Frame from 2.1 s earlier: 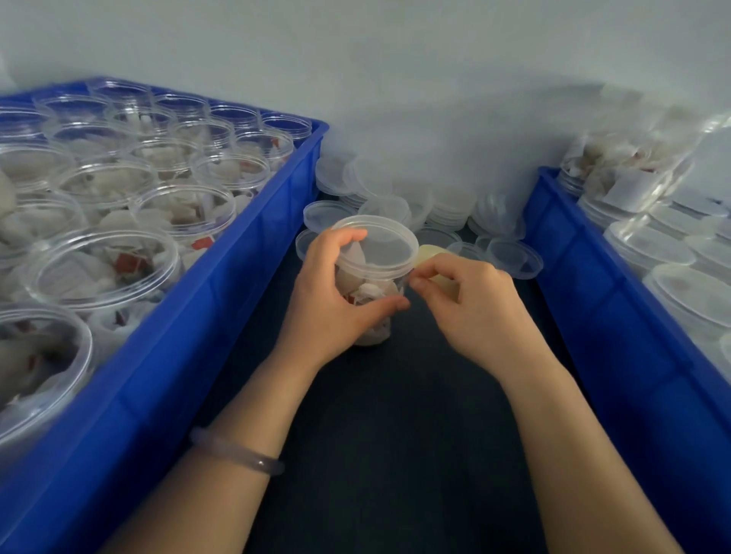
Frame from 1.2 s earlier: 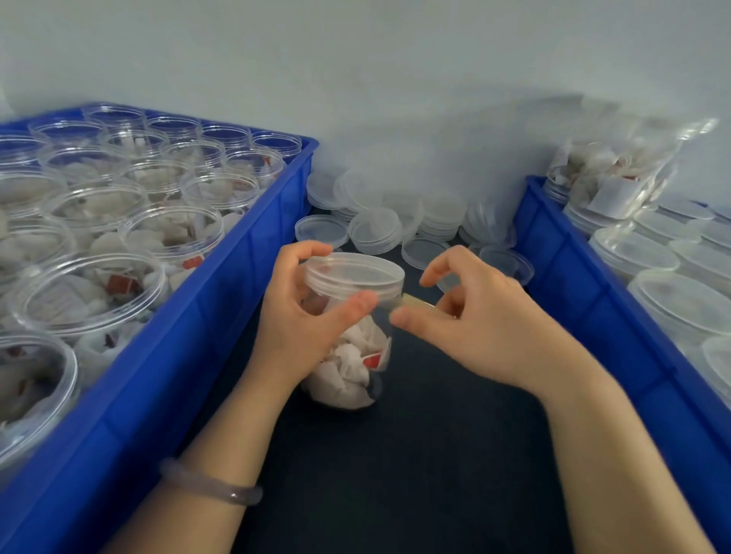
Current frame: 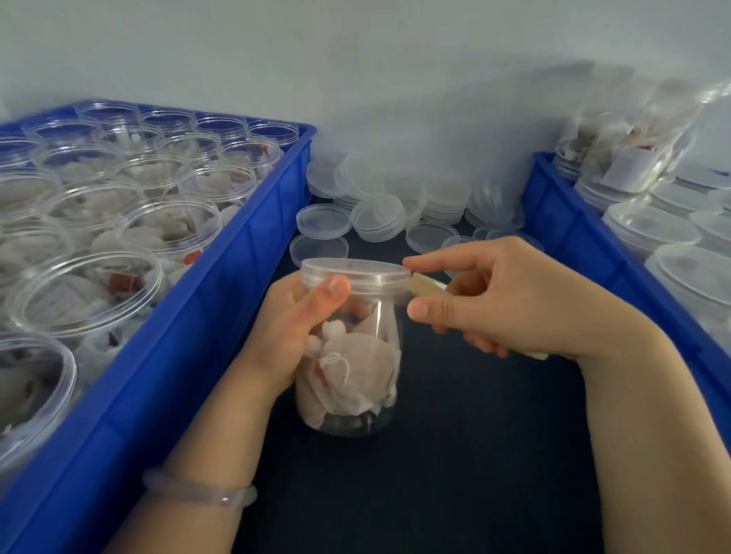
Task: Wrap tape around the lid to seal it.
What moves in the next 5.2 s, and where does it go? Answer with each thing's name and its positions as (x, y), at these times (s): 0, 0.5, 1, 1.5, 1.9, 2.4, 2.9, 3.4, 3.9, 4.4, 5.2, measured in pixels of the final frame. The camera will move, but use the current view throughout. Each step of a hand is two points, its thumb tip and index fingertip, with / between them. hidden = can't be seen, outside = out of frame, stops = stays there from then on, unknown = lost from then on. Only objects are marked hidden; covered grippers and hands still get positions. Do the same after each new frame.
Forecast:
clear plastic cup of tea bags: (352, 346) (369, 354) (357, 339) (366, 337) (369, 327) (361, 337) (359, 346) (360, 308) (359, 294) (362, 295) (388, 315)
roll of clear tape: (468, 314) (489, 333) (433, 283) (454, 319) (457, 336) (468, 338) (459, 331) (454, 383) (460, 342) (439, 353) (439, 353)
left hand: (359, 289)/(370, 280) (359, 283)/(385, 273) (380, 307)/(352, 252) (398, 346)/(358, 222) (387, 353)/(398, 229) (403, 365)/(428, 271) (411, 332)/(417, 280) (394, 262)/(389, 245) (315, 199)/(334, 208) (301, 249)/(345, 247) (321, 258)/(377, 263)
right hand: (423, 311)/(389, 253) (408, 306)/(378, 282) (406, 303)/(390, 256) (406, 339)/(380, 290) (402, 354)/(391, 265) (397, 327)/(386, 271) (401, 340)/(413, 294) (409, 372)/(407, 334) (384, 351)/(418, 329) (402, 288)/(403, 261) (416, 260)/(406, 248)

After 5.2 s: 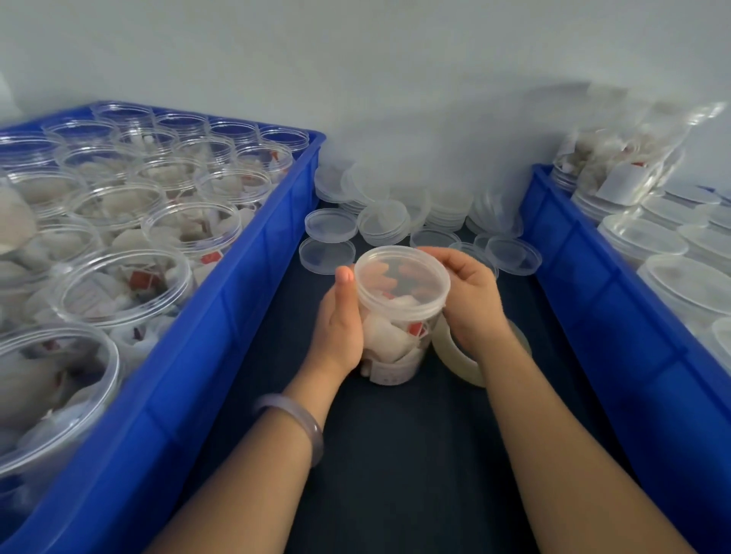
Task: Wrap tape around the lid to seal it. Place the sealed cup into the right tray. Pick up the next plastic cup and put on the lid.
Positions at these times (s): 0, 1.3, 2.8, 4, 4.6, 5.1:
clear plastic cup of tea bags: (397, 316) outside hidden (710, 171) stops
clear plastic cup of tea bags: (14, 215) (14, 215) (14, 215) (378, 258) (383, 302) (392, 318)
translucent round plastic lid: (473, 260) (473, 260) (473, 260) (473, 260) (450, 252) (391, 262)
left hand: (338, 261)/(389, 267) outside/(727, 68) (310, 21)/(327, 26) (369, 171)/(363, 176) (352, 246)/(371, 232) (346, 242)/(401, 252)
right hand: (424, 264)/(415, 253) outside (311, 54)/(303, 32) (356, 275)/(402, 209) (435, 288)/(478, 231) (364, 297)/(347, 230)

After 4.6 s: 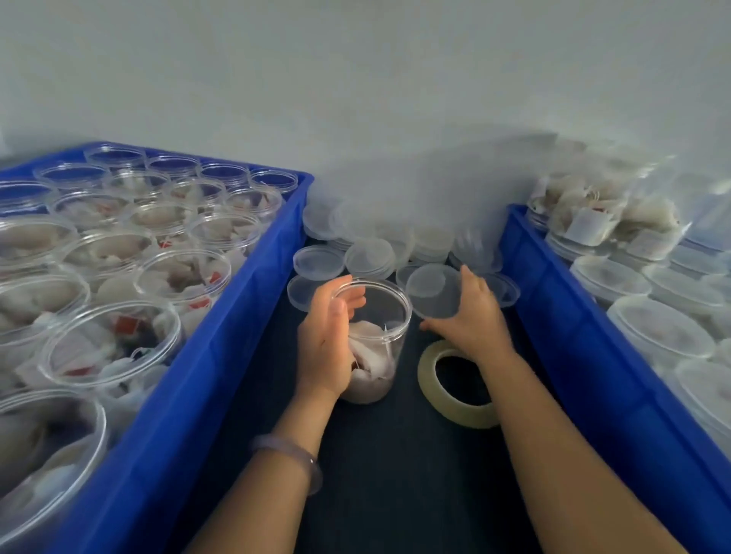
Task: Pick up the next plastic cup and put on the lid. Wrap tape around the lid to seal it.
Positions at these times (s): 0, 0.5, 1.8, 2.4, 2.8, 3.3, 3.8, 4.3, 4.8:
clear plastic cup of tea bags: (370, 342) (379, 365) (385, 375) (385, 376) (387, 378) (390, 346) stops
translucent round plastic lid: (434, 290) (376, 308) (383, 325) (384, 328) (384, 328) (390, 308) stops
left hand: (339, 292)/(358, 277) (334, 292)/(386, 296) (330, 303)/(378, 329) (338, 307)/(394, 320) (365, 316)/(375, 325) (343, 307)/(347, 298) (453, 392)/(449, 349) (448, 390)/(451, 361) (436, 379)/(445, 397)
right hand: (420, 325)/(460, 269) (351, 343)/(335, 277) (358, 351)/(356, 301) (339, 345)/(384, 285) (338, 334)/(389, 294) (438, 417)/(437, 382) (457, 430)/(448, 392) (446, 434)/(446, 378) (445, 404)/(460, 356)

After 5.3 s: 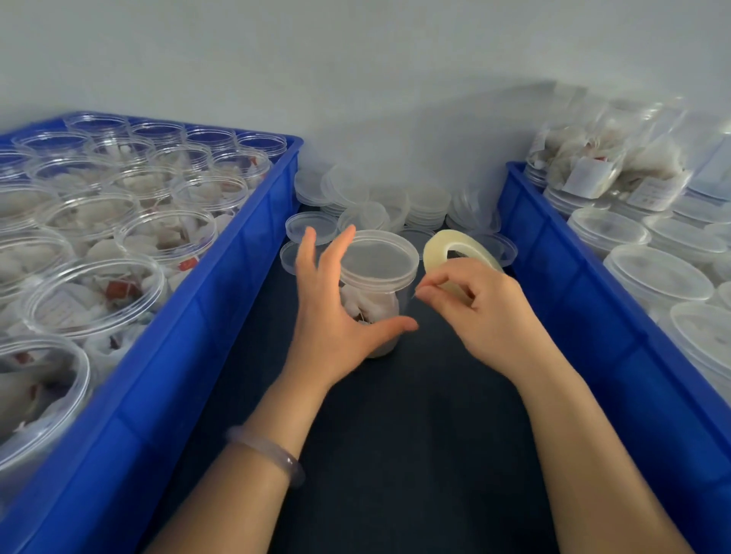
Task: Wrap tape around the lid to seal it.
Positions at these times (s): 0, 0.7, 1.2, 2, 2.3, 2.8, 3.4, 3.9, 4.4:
roll of clear tape: (461, 263) (433, 281) (438, 293) (441, 312) (438, 317) (446, 318) (443, 323) (455, 332) (441, 324)
clear plastic cup of tea bags: (375, 294) (374, 302) (365, 331) (366, 336) (359, 344) (373, 362) (363, 346) (376, 372) (373, 329)
translucent round plastic lid: (378, 257) (375, 258) (368, 273) (375, 283) (366, 285) (377, 297) (373, 284) (391, 305) (375, 289)
left hand: (421, 326)/(369, 232) (408, 292)/(367, 248) (369, 285)/(358, 262) (409, 329)/(351, 240) (381, 316)/(360, 254) (387, 333)/(376, 280) (402, 318)/(371, 267) (396, 343)/(394, 289) (410, 340)/(365, 258)
right hand: (417, 289)/(417, 295) (396, 288)/(413, 290) (416, 295)/(414, 272) (406, 313)/(407, 255) (432, 322)/(405, 281) (409, 323)/(394, 278) (437, 332)/(412, 277) (424, 341)/(389, 293) (402, 345)/(399, 261)

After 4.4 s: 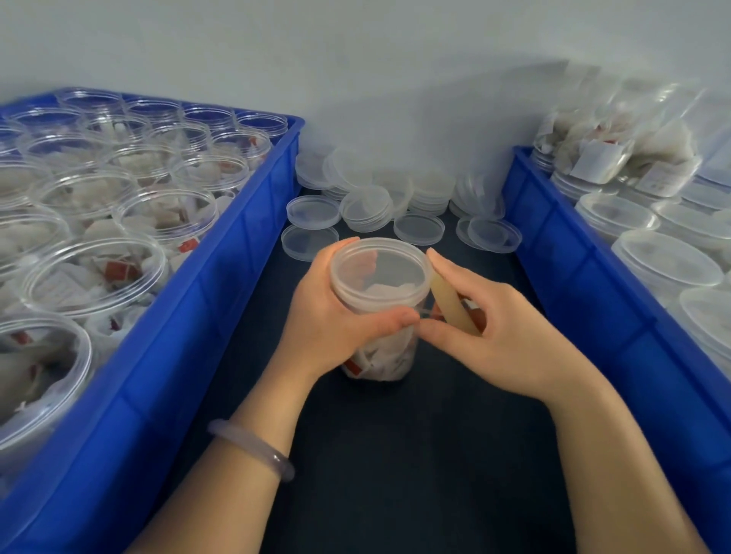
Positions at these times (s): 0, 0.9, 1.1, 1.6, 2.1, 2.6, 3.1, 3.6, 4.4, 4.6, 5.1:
roll of clear tape: (455, 304) (463, 306) (454, 306) (463, 300) (445, 307) (496, 302) (488, 316) (452, 313) stops
clear plastic cup of tea bags: (380, 311) (385, 322) (376, 318) (385, 325) (371, 319) (381, 319) (382, 295) (375, 276) stops
translucent round plastic lid: (382, 271) (396, 278) (379, 272) (393, 281) (396, 272) (390, 261) (383, 249) (376, 238) stops
left hand: (417, 323)/(371, 240) (427, 344)/(374, 228) (415, 327)/(364, 231) (422, 345)/(384, 231) (410, 321)/(431, 230) (415, 259)/(430, 247) (427, 271)/(430, 228) (352, 234)/(370, 235) (345, 239)/(360, 241) (346, 237)/(361, 240) (350, 237)/(361, 230)
right hand: (410, 327)/(406, 243) (414, 323)/(404, 261) (423, 333)/(414, 244) (432, 321)/(420, 257) (414, 331)/(410, 255) (430, 307)/(431, 289) (428, 336)/(431, 280) (392, 333)/(409, 304) (429, 276)/(419, 274) (428, 269)/(418, 269) (432, 252)/(429, 234)

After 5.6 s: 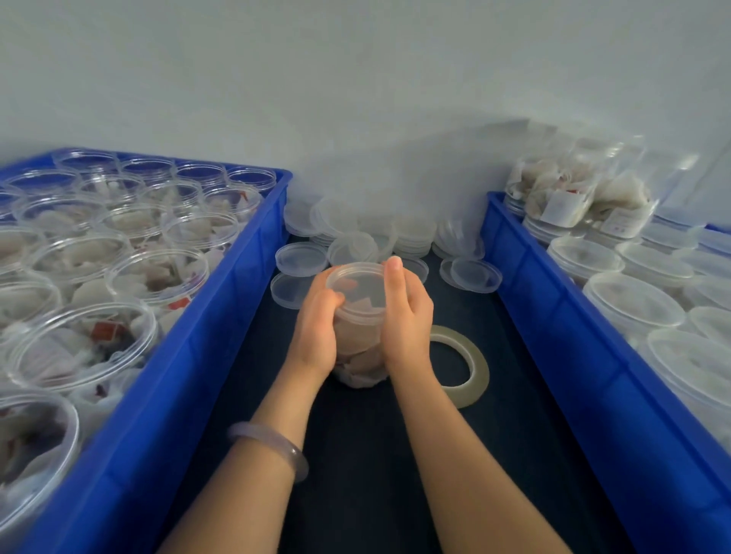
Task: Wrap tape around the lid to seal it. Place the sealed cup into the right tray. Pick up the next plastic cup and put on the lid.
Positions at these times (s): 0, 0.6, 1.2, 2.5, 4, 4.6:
clear plastic cup of tea bags: (361, 324) (571, 179) (643, 192) hidden (603, 221) (603, 221)
translucent round plastic lid: (362, 288) (554, 135) hidden hidden hidden hidden
clear plastic cup of tea bags: (201, 239) hidden hidden (151, 245) (380, 315) (376, 343)
translucent round plastic lid: hidden hidden hidden hidden (431, 271) (369, 299)
left hand: (342, 293)/(363, 274) (512, 102)/(519, 130) (623, 168)/(591, 159) (194, 153)/(195, 173) (325, 267)/(365, 270) (321, 289)/(368, 299)
right hand: (388, 255)/(370, 270) (616, 126)/(572, 123) (715, 136)/(660, 157) (179, 202)/(182, 193) (419, 296)/(421, 216) (345, 323)/(328, 276)

